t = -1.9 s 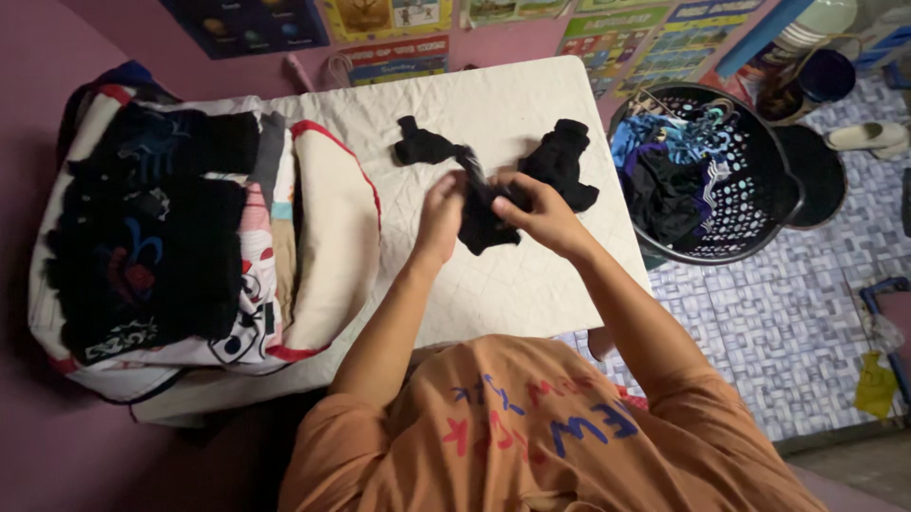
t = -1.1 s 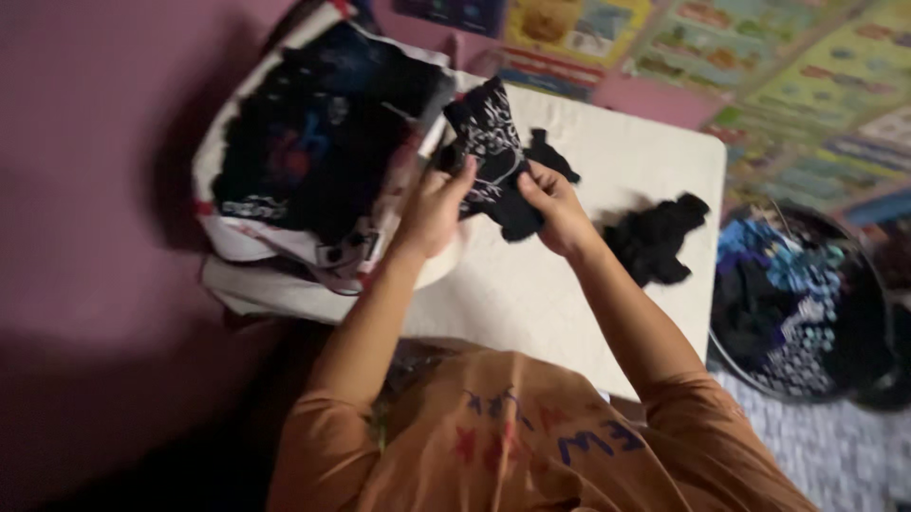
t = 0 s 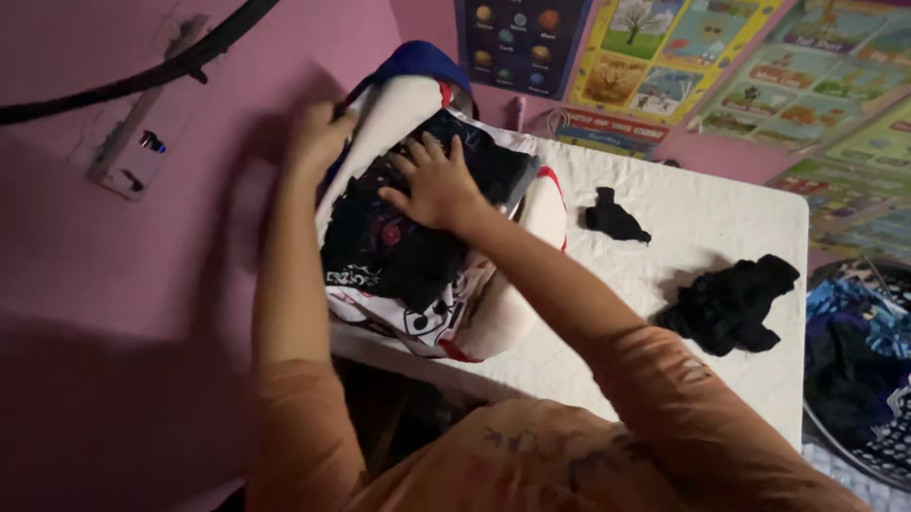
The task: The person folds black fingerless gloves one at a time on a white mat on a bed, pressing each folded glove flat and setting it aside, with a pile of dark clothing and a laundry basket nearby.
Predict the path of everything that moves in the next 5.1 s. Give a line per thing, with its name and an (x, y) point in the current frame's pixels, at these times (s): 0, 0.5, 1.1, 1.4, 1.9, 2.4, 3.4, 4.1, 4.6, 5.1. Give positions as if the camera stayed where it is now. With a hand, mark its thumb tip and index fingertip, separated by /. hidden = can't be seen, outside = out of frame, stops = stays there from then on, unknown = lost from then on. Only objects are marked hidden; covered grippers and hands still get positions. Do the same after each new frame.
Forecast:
black glove with white ring print: (613, 218) (613, 218) (608, 232) (607, 229) (676, 262) (672, 285) (667, 301) (669, 302) (676, 321) (701, 286)
left hand: (354, 120)/(345, 124) (486, 190)/(455, 142) (515, 226)/(480, 184) (624, 251)/(615, 228) (679, 258)/(686, 257) (664, 261)/(674, 266) (673, 291)/(680, 284) (675, 285)/(679, 289) (676, 300)/(656, 292) (718, 314)/(704, 306)
right hand: (384, 194)/(395, 153) (555, 136)/(561, 108) (596, 252)/(599, 236) (616, 235)/(624, 233) (707, 270)/(710, 261) (701, 305)/(707, 289) (676, 317)/(673, 301) (730, 314)/(735, 327) (749, 322)/(738, 324) (727, 317)/(725, 313)

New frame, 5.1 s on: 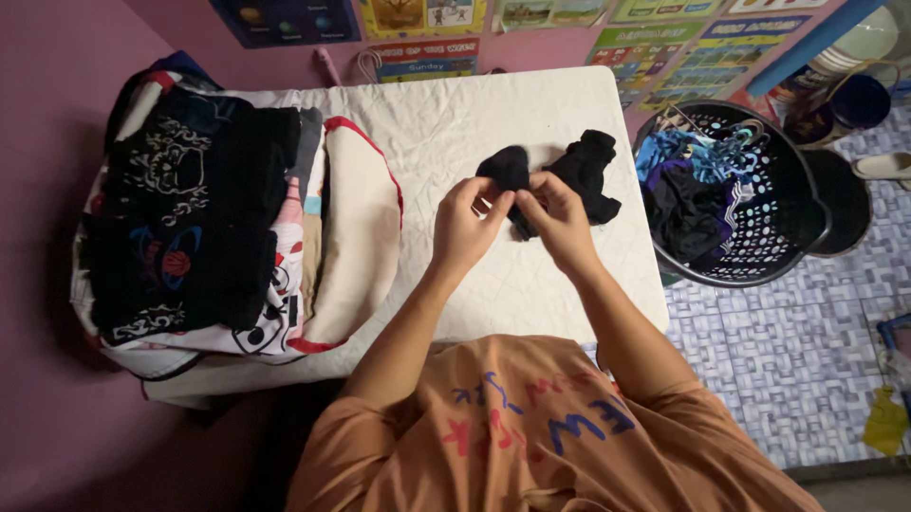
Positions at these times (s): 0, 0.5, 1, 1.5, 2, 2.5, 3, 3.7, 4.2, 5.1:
black glove with white ring print: (505, 172) (508, 189) (511, 194) (527, 215) (531, 208) (526, 209) (528, 208) (530, 207) (501, 180) (499, 187)
left hand: (509, 197)/(498, 193) (503, 197)/(504, 198) (526, 212)/(509, 198) (510, 206)/(507, 198) (521, 203)/(510, 195) (522, 208)/(515, 198) (511, 199)/(509, 192) (510, 216)/(506, 213) (500, 202)/(496, 200) (495, 197)/(490, 195)
right hand: (522, 196)/(520, 192) (526, 195)/(534, 188) (521, 213)/(531, 206) (549, 205)/(545, 208) (545, 191)/(546, 188) (549, 201)/(546, 188) (535, 203)/(543, 193) (539, 163)/(534, 167) (517, 202)/(525, 197) (512, 199)/(515, 190)

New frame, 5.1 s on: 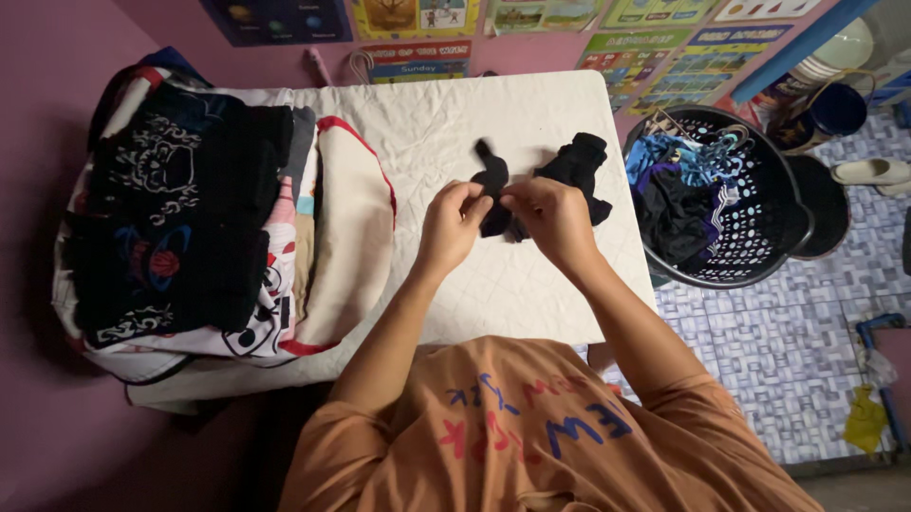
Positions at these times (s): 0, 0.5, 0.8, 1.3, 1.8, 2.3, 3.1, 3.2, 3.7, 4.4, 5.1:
black glove with white ring print: (492, 191) (502, 197) (502, 198) (499, 202) (496, 209) (496, 201) (498, 215) (492, 219) (484, 215) (490, 211) (488, 238)
left hand: (489, 200)/(483, 198) (493, 201)/(480, 196) (497, 201)/(484, 198) (490, 198)/(487, 194) (487, 200)/(478, 202) (497, 192)/(486, 193) (497, 206)/(486, 203) (496, 201)/(484, 199) (481, 187)/(474, 185) (489, 199)/(478, 177) (506, 201)/(493, 187)
right hand: (506, 202)/(509, 193) (526, 179)/(517, 186) (527, 185)/(517, 192) (516, 200)/(514, 186) (527, 175)/(523, 181) (515, 184)/(517, 183) (533, 175)/(528, 179) (535, 168)/(527, 176) (537, 165)/(535, 170) (508, 206)/(509, 203) (511, 222)/(512, 211)

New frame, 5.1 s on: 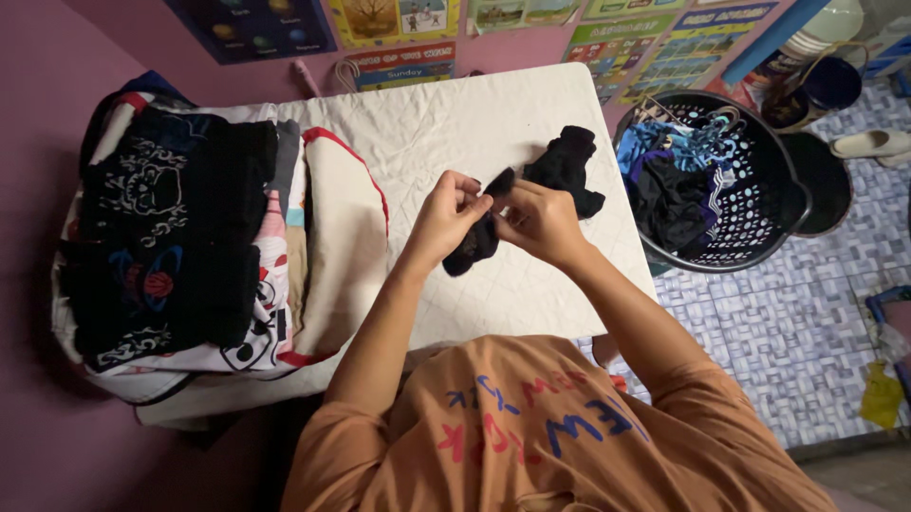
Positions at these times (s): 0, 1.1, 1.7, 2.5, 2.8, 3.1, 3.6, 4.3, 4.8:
black glove with white ring print: (477, 235) (478, 227) (480, 213) (474, 213) (477, 208) (477, 203) (490, 205) (482, 231) (467, 235)
left hand: (492, 196)/(479, 183) (480, 222)/(485, 203) (474, 216)/(479, 203) (477, 204)/(461, 191) (480, 210)/(468, 198) (454, 188)/(452, 172) (474, 185)/(475, 187) (465, 193)/(460, 200) (460, 189)/(465, 199)
right hand: (498, 217)/(498, 206) (507, 196)/(501, 191) (519, 176)/(515, 172) (500, 204)/(509, 179) (499, 199)/(496, 182) (503, 192)/(500, 191) (502, 187)/(503, 189) (494, 192)/(481, 196) (491, 201)/(474, 194)

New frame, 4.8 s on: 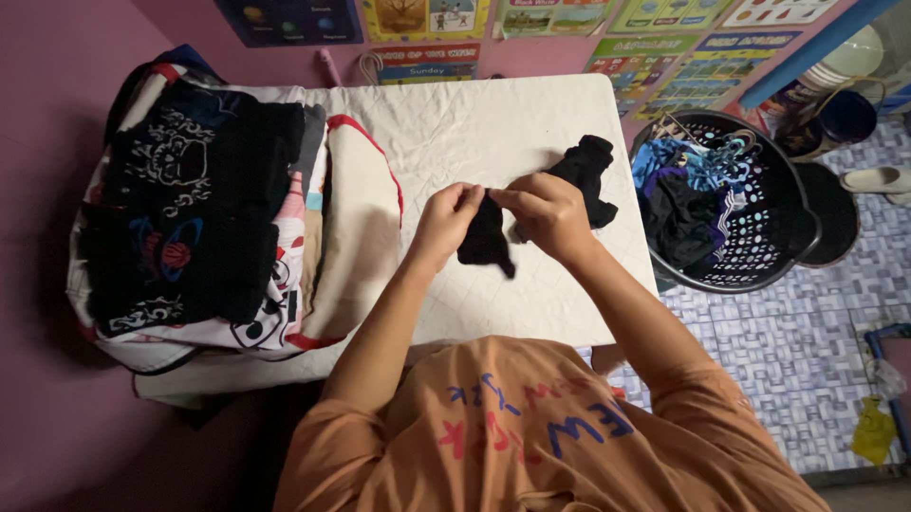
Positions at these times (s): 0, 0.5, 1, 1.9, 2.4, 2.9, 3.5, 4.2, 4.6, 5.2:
black glove with white ring print: (484, 236) (503, 210) (502, 202) (506, 216) (503, 221) (483, 229) (481, 233) (478, 249) (473, 253) (483, 248)
left hand: (480, 190)/(484, 201) (496, 222)/(496, 216) (500, 212)/(495, 194) (490, 195)/(502, 194) (498, 189)/(491, 192) (491, 195)/(487, 193) (479, 211)/(478, 206) (474, 208)/(482, 214) (469, 223)/(481, 224) (476, 262)/(481, 254)
right hand: (511, 205)/(496, 196) (554, 149)/(555, 147) (517, 191)/(524, 197) (517, 192)/(525, 190) (511, 205)/(513, 196) (543, 172)/(535, 174) (520, 201)/(530, 185) (502, 217)/(503, 195) (510, 218)/(506, 202) (505, 176)/(500, 173)

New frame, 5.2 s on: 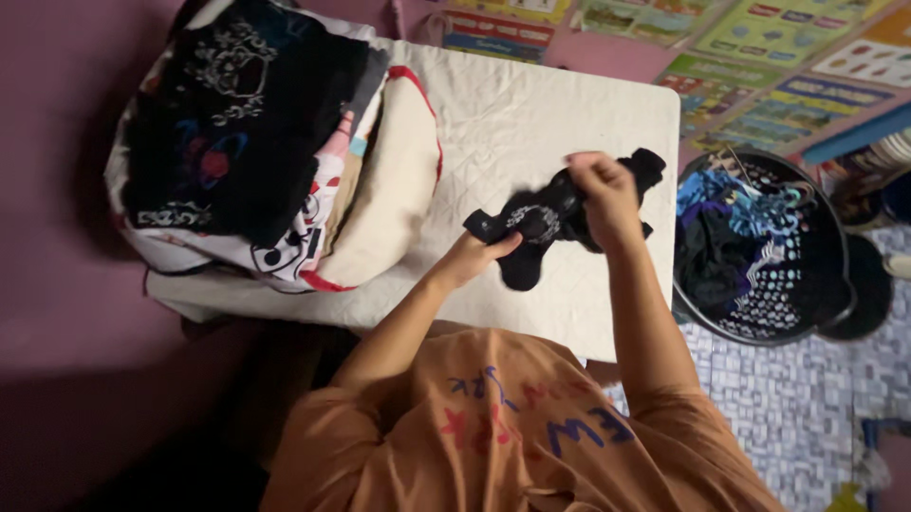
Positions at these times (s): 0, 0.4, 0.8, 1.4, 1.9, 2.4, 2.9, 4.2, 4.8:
black glove with white ring print: (531, 228) (487, 230) (407, 197) (308, 150) (385, 105) outside (166, 121) (321, 160) (474, 206)
black glove with white pattern: (171, 216) (171, 216) (171, 216) (171, 216) (171, 216) (171, 216) (171, 216) (330, 153) (476, 217)
left hand: (519, 239)/(526, 233) (473, 220)/(475, 196) (348, 188)/(376, 164) (237, 164)/(262, 96) (328, 137)/(300, 102) (190, 177)/(164, 164) (211, 211)/(215, 232) (326, 179)/(310, 169) (438, 193)/(457, 193)
right hand: (576, 159)/(571, 156) (502, 195)/(495, 189) (489, 134)/(475, 124) (358, 248)/(353, 151) (451, 89)/(421, 70) (293, 12)/outside (253, 185)/(191, 163) (359, 153)/(354, 133) (505, 195)/(491, 192)

